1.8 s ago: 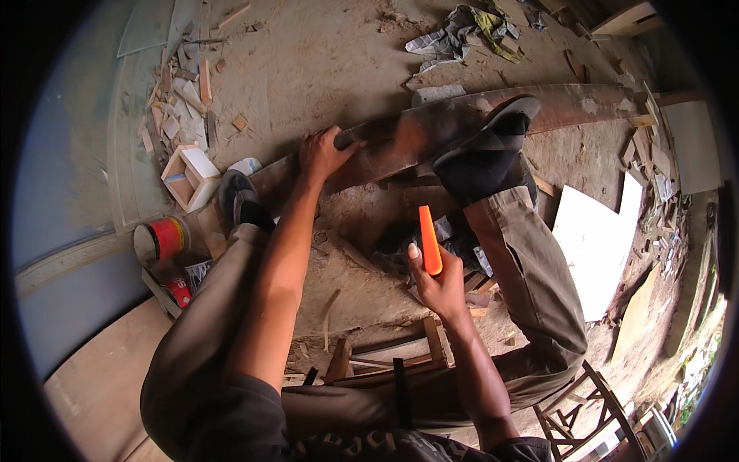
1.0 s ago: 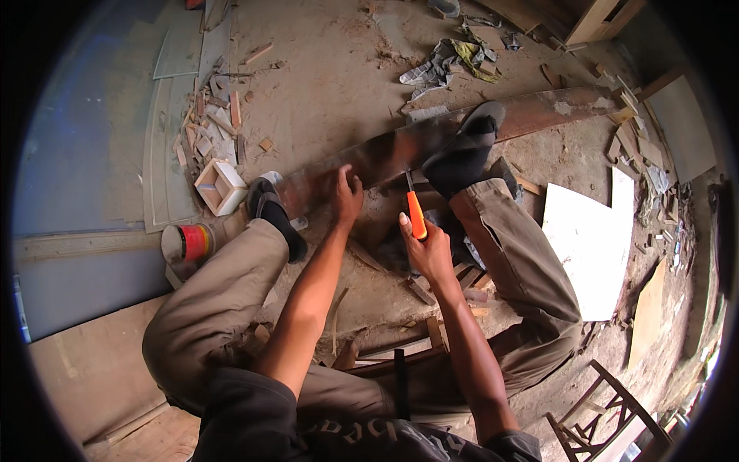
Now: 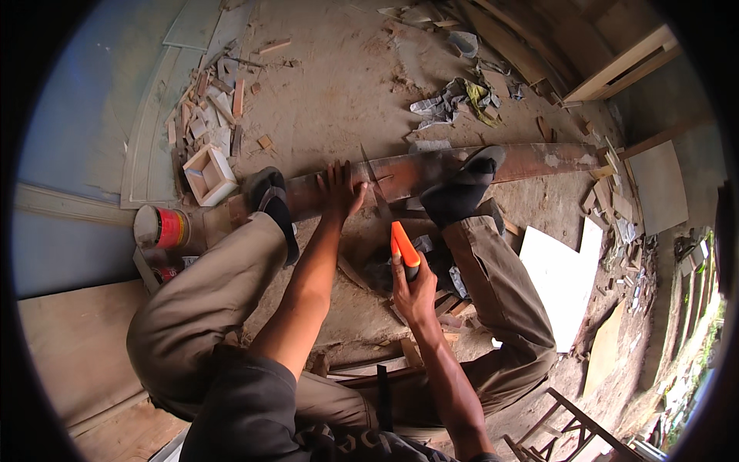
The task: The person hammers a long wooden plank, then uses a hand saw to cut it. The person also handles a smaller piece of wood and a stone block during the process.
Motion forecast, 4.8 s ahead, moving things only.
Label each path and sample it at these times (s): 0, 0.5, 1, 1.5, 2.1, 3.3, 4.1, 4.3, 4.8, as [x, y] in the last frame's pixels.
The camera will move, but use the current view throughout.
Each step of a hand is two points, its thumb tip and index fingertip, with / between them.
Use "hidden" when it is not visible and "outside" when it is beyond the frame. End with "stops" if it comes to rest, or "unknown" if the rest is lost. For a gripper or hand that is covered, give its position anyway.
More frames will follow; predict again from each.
hand saw with orange handle: [388, 214] [382, 234] [381, 233] [384, 233] [384, 238] [383, 234] [374, 213] stops
right hand: [397, 255]/[406, 263] [386, 277]/[388, 283] [385, 278]/[389, 288] [389, 276]/[392, 286] [387, 280]/[389, 291] [386, 278]/[387, 284] [385, 265]/[387, 269] stops

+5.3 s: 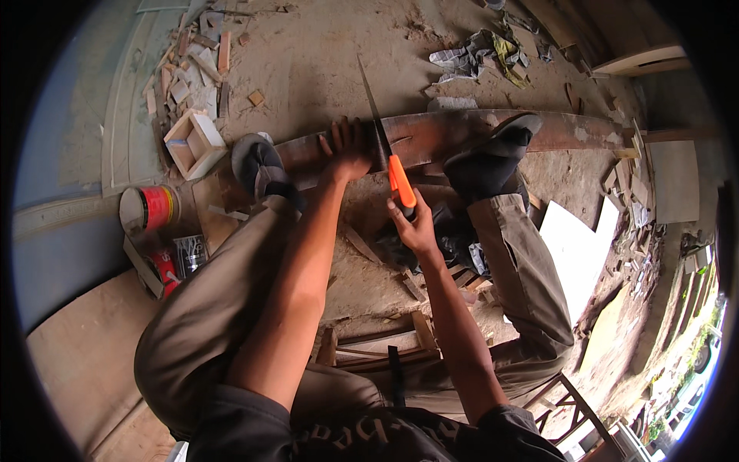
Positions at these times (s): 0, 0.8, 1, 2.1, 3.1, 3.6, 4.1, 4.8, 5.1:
hand saw with orange handle: [388, 148] [395, 151] [405, 208] [391, 145] [407, 206] [389, 137] [391, 147] [386, 139] [382, 142]
right hand: [393, 197]/[396, 203] [394, 204]/[397, 211] [401, 272]/[405, 277] [390, 209]/[393, 207] [405, 270]/[409, 275] [391, 196]/[396, 206] [397, 203]/[400, 212] [390, 200]/[395, 205] [386, 197]/[388, 197]

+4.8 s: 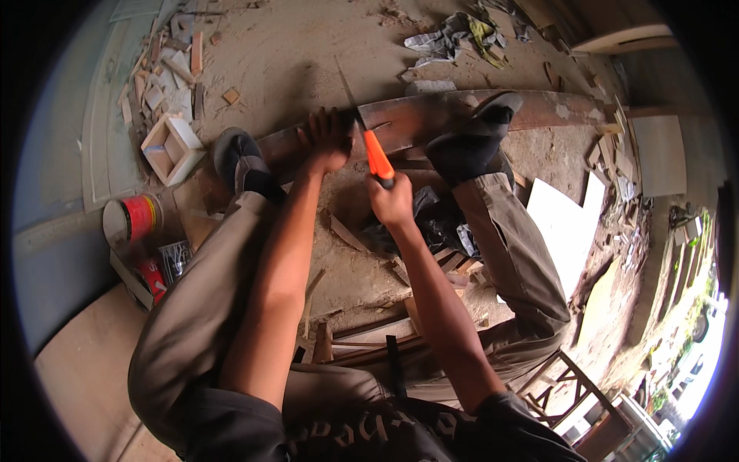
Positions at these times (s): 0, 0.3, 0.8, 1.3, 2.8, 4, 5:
hand saw with orange handle: [364, 127] [361, 131] [369, 132] [377, 172] [367, 107] [367, 111] [447, 263]
left hand: [354, 140]/[334, 112] [348, 140]/[327, 113] [353, 142]/[329, 113] [348, 143]/[325, 120] [358, 140]/[342, 123] [343, 135]/[329, 115] [341, 128]/[322, 105]
right hand: [373, 188]/[378, 193] [369, 185]/[371, 186] [373, 194]/[376, 191] [387, 234]/[390, 238] [374, 155]/[380, 165] [364, 154]/[372, 163] [429, 315]/[432, 323]

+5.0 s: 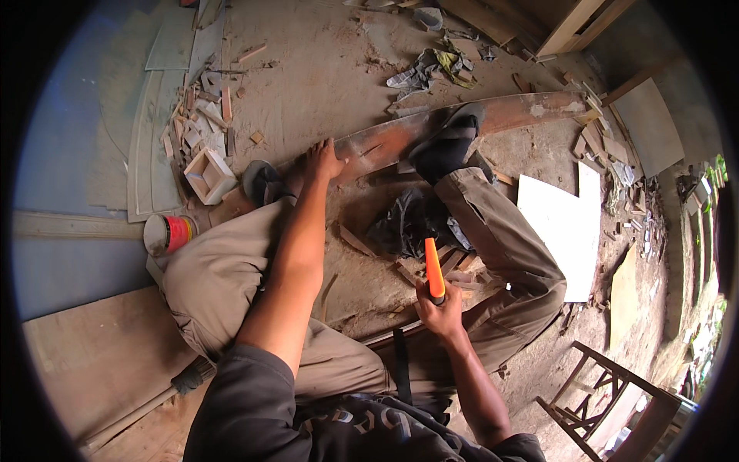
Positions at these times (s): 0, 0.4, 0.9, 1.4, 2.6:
hand saw with orange handle: [428, 234] [421, 222] [377, 216] [370, 209] [428, 175]
left hand: [345, 155]/[328, 138] [389, 134]/[396, 143] [355, 119]/[367, 125] [323, 116]/[336, 118] [333, 102]/[320, 98]
right hand: [419, 284]/[424, 294] [410, 275]/[416, 285] [373, 286]/[376, 286] [364, 284]/[371, 289] [487, 232]/[490, 244]

